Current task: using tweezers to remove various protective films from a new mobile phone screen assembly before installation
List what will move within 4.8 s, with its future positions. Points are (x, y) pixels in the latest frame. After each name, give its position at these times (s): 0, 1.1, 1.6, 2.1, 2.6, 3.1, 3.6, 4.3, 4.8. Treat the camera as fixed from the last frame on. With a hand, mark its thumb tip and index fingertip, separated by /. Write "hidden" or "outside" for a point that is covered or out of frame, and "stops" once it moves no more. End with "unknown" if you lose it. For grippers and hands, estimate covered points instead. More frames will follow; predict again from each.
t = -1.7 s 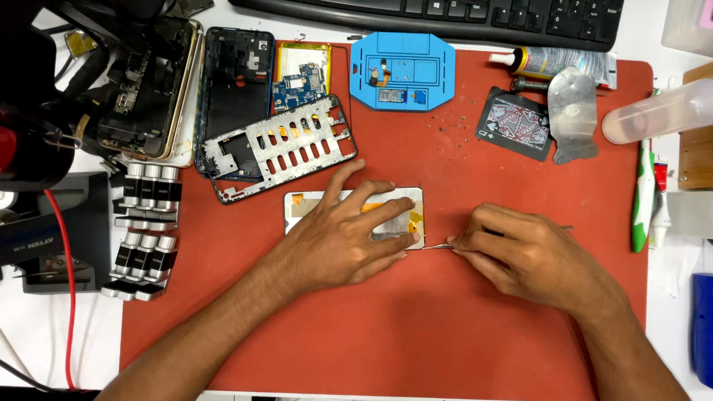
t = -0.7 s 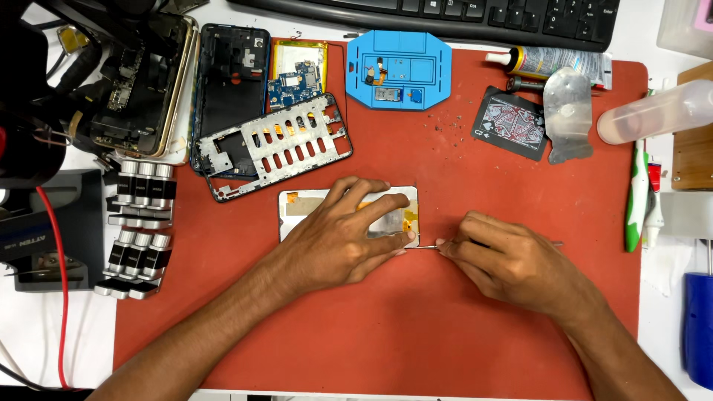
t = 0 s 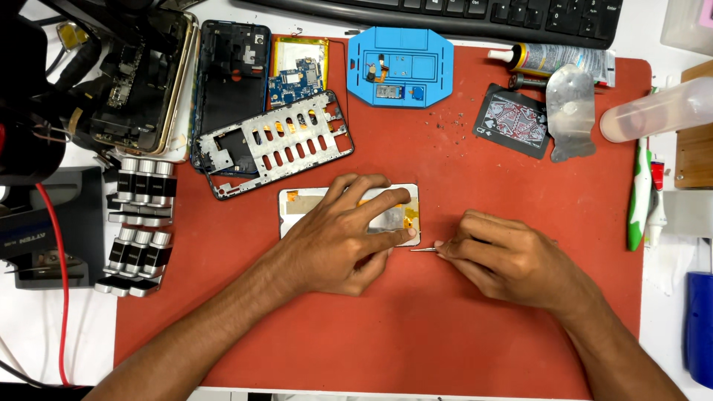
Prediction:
metal tweezers: (450, 250) (458, 241) (453, 243) (450, 245) (457, 244) (466, 238) (464, 243) (462, 245) (466, 235)
left hand: (385, 241)/(411, 239) (394, 243)/(411, 235) (400, 243)/(412, 238) (399, 243)/(413, 237) (406, 235)/(409, 230) (412, 231)/(407, 204) (413, 231)/(413, 205) stops
right hand: (443, 249)/(460, 256) (455, 241)/(461, 242) (446, 242)/(468, 255) (445, 250)/(456, 252) (448, 246)/(452, 243) (450, 234)/(457, 235) (453, 231)/(464, 245) (451, 231)/(461, 243) (454, 223)/(466, 236)

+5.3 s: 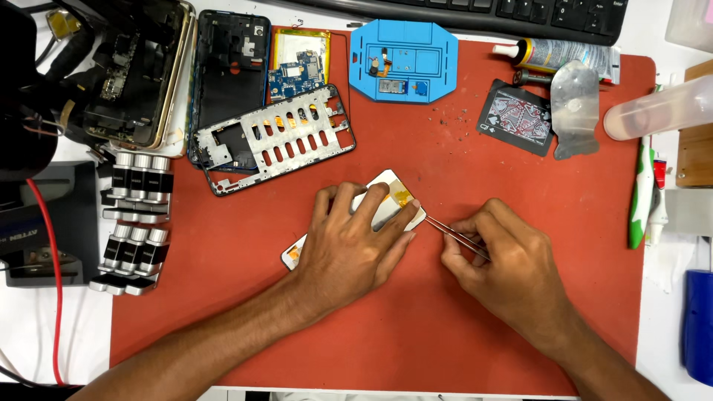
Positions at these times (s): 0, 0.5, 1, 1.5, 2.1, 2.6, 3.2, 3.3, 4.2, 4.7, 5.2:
metal tweezers: (467, 242) (467, 240) (477, 233) (467, 248) (463, 253) (465, 247) (456, 244) (456, 242) (456, 249) stops
left hand: (411, 229)/(415, 202) (411, 230)/(415, 202) (410, 234)/(416, 209) (405, 242)/(415, 216) (406, 240)/(415, 215) (408, 236)/(421, 191) (402, 224)/(400, 185) (402, 223)/(400, 184) (403, 232)/(404, 190) (405, 234)/(405, 193) (407, 238)/(409, 202)
right hand: (452, 231)/(461, 236) (456, 227)/(464, 237) (465, 220)/(472, 228) (452, 243)/(458, 250) (448, 242)/(465, 256) (449, 239)/(460, 248) (442, 236)/(451, 233) (444, 231)/(452, 232) (438, 237)/(447, 234) (443, 238)/(455, 247) (443, 238)/(455, 248)

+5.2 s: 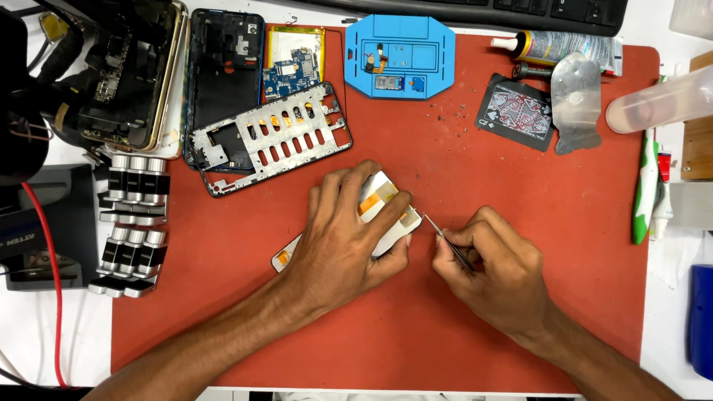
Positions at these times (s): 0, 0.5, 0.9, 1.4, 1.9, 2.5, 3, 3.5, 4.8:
metal tweezers: (456, 250) (472, 240) (461, 248) (461, 250) (456, 250) (461, 249) (479, 232) (500, 200) (515, 186)
left hand: (406, 237)/(407, 200) (409, 240)/(412, 207) (407, 236)/(409, 199) (406, 234)/(406, 195) (406, 235)/(406, 197) (408, 242)/(410, 205) (409, 252)/(421, 219) (397, 267)/(423, 238) (398, 271)/(418, 237)
right hand: (442, 236)/(455, 246) (462, 224)/(472, 233) (446, 236)/(451, 237) (445, 238)/(450, 240) (444, 236)/(459, 247) (450, 235)/(467, 249) (472, 217)/(483, 228) (485, 189)/(491, 181) (504, 169)/(497, 157)

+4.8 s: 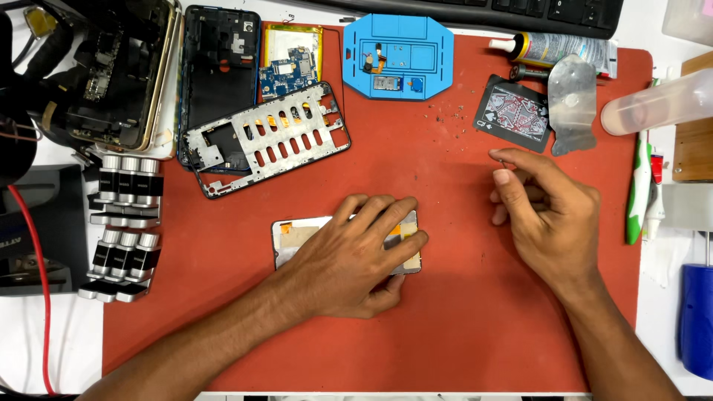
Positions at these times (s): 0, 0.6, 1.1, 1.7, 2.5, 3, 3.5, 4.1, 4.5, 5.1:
metal tweezers: (514, 187) (525, 175) (536, 166) (525, 170) (522, 170) (525, 177) (515, 180) (514, 200) (482, 222) (426, 265)
left hand: (398, 273)/(418, 238) (398, 272)/(417, 239) (398, 272)/(417, 239) (400, 274)/(418, 238) (402, 275)/(419, 238) (404, 275)/(422, 237) (401, 274)/(423, 222) (404, 274)/(417, 229) (395, 269)/(393, 232) (388, 265)/(410, 251)
right hand: (503, 171)/(496, 158) (539, 149)/(527, 161) (552, 121)/(545, 133) (527, 125)/(523, 142) (485, 152)/(493, 125) (495, 149)/(499, 155) (488, 154)/(494, 172) (489, 190)/(476, 170) (471, 226)/(446, 191) (429, 268)/(439, 269)

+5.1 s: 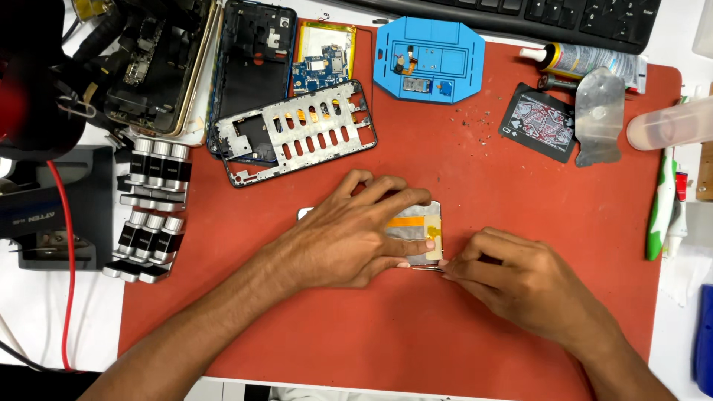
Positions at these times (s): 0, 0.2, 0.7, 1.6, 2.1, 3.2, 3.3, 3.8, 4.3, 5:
metal tweezers: (446, 267) (444, 268) (443, 267) (416, 273) stops
right hand: (448, 270)/(459, 272) (448, 275)/(447, 272) (449, 276)/(434, 269) (420, 280)/(414, 272) (417, 277)/(414, 273) (416, 278)/(419, 280) (416, 278)/(418, 281) (415, 280)/(424, 290) (408, 283)/(405, 281) (413, 280)/(415, 283)

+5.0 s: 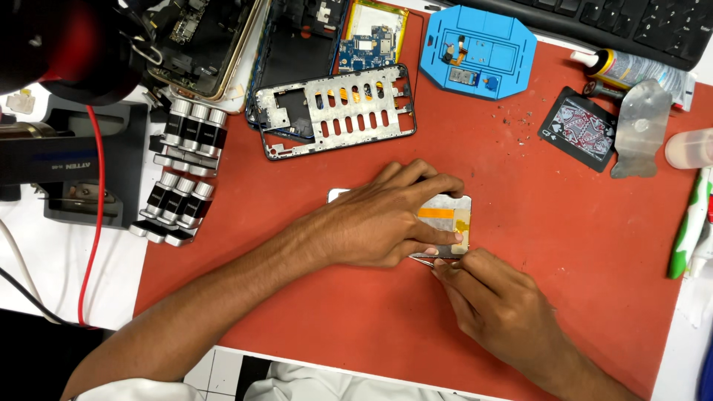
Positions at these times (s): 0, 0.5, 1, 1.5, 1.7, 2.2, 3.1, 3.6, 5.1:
metal tweezers: (442, 268) (444, 270) (440, 269) (440, 274) (444, 272) (429, 268) (395, 264) (398, 266) (559, 204)
left hand: (436, 251)/(455, 245) (437, 248)/(463, 246) (436, 250)/(455, 246) (436, 249)/(454, 243) (411, 240)/(443, 232) (373, 245)/(413, 224) (396, 238)/(420, 221) (383, 244)/(421, 217) (476, 157)/(458, 160)
right hand: (440, 272)/(442, 274) (440, 273)/(446, 266) (435, 271)/(441, 277) (437, 276)/(440, 276) (441, 273)/(447, 275) (425, 267)/(431, 269) (397, 261)/(392, 264) (397, 263)/(400, 268) (542, 182)/(531, 181)

